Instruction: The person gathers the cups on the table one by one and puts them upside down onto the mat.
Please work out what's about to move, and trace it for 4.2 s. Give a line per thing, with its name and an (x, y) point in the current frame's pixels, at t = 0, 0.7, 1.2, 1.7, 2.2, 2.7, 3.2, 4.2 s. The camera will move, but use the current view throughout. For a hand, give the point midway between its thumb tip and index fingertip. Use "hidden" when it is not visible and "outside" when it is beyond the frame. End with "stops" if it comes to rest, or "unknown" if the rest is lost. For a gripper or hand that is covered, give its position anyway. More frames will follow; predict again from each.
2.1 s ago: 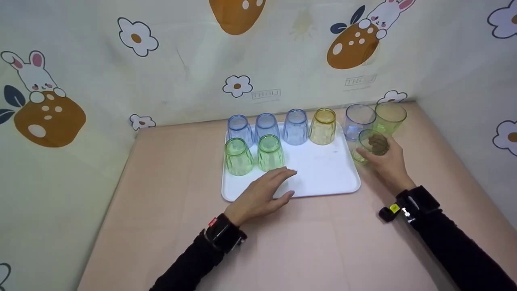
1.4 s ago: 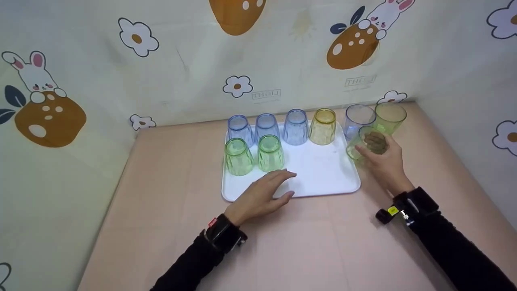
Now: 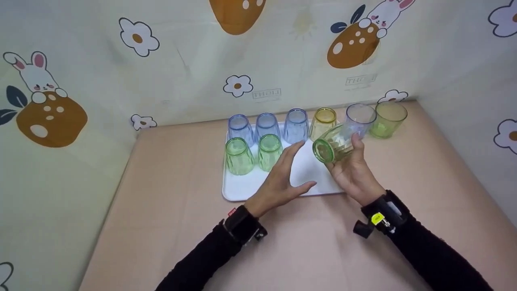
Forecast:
small green glass cup: (335, 144) (313, 168) (310, 170) (309, 170) (308, 161) (306, 154) (302, 151) (303, 149)
left hand: (307, 164) (313, 166) (313, 169) (313, 171) (309, 160) (308, 154) (303, 150) (303, 147)
right hand: (340, 133) (320, 152) (315, 156) (315, 157) (321, 157) (331, 154) (341, 154) (342, 156)

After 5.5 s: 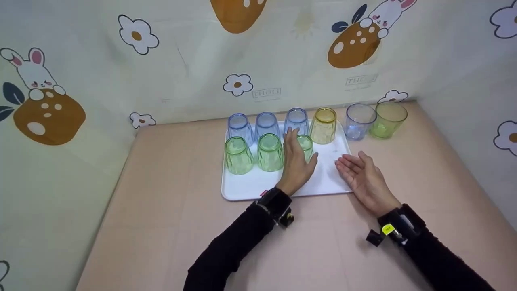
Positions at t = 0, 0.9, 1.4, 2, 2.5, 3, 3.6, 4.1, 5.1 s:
large green glass cup: (389, 120) (389, 120) (389, 120) (389, 120) (389, 120) (388, 120) (387, 121) (389, 122) (402, 101)
left hand: (304, 144) (312, 177) (295, 192) (286, 196) (274, 190) (270, 189) (272, 192) stops
right hand: (348, 156) (382, 138) (389, 129) (395, 121) (389, 118) (386, 117) (385, 117) (386, 118) (400, 99)

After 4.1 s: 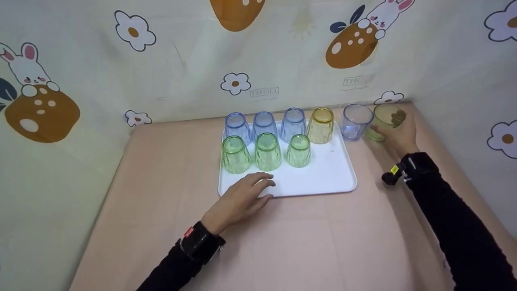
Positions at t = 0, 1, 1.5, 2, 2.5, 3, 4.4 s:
large green glass cup: (385, 122) (399, 101) (391, 91) (366, 98) (344, 112) (328, 122) (297, 154)
left hand: (270, 193) (269, 192) (269, 189) (271, 184) (274, 173) (279, 155) (297, 161)
right hand: (382, 119) (396, 100) (388, 92) (368, 97) (344, 107) (331, 114) (302, 143)

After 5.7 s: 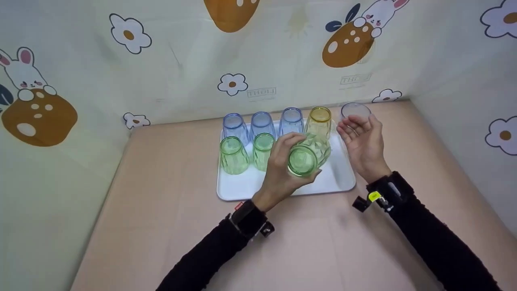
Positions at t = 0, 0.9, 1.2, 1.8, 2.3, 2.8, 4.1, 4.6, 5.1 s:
large green glass cup: (309, 156) (325, 157) (330, 154) (331, 149) (330, 148) stops
left hand: (310, 157) (326, 156) (329, 154) (330, 146) (329, 145) (328, 142) (317, 167) (290, 180) (272, 190)
right hand: (357, 118) (378, 118) (380, 118) (382, 118) (379, 116) (377, 122) (368, 123) (361, 121) (358, 119)

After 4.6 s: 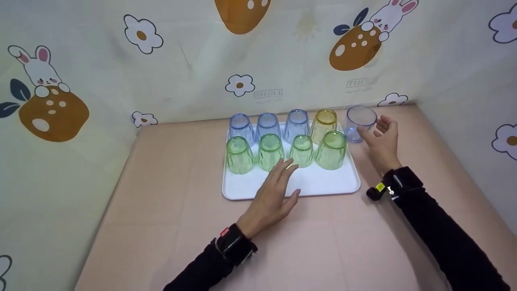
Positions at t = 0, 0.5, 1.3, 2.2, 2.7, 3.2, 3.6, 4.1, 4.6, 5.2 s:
blue glass cup: (359, 124) (359, 124) (358, 124) (358, 124) (359, 124) (366, 123) (372, 113) (368, 104) (359, 100) (347, 102)
left hand: (295, 180) (277, 190) (277, 200) (275, 195) (274, 195) unknown
right hand: (367, 124) (364, 122) (357, 120) (356, 122) (357, 122) (364, 119) (372, 110) (368, 103) (360, 99) (350, 98)

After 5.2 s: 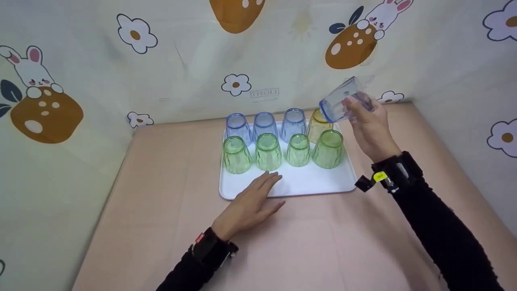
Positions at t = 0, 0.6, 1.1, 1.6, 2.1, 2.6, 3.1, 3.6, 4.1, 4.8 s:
blue glass cup: (343, 100) (331, 111) (315, 119) (307, 124) (302, 127) (296, 135) (291, 143) (291, 144) (288, 149) (290, 173)
left hand: (279, 191) (284, 176) (284, 154) (289, 144) (287, 142) (287, 140) (291, 144) (292, 145) (289, 150) (292, 175)
right hand: (346, 97) (334, 107) (320, 113) (314, 115) (313, 118) (308, 124) (301, 133) (304, 133) (312, 130) (350, 121)

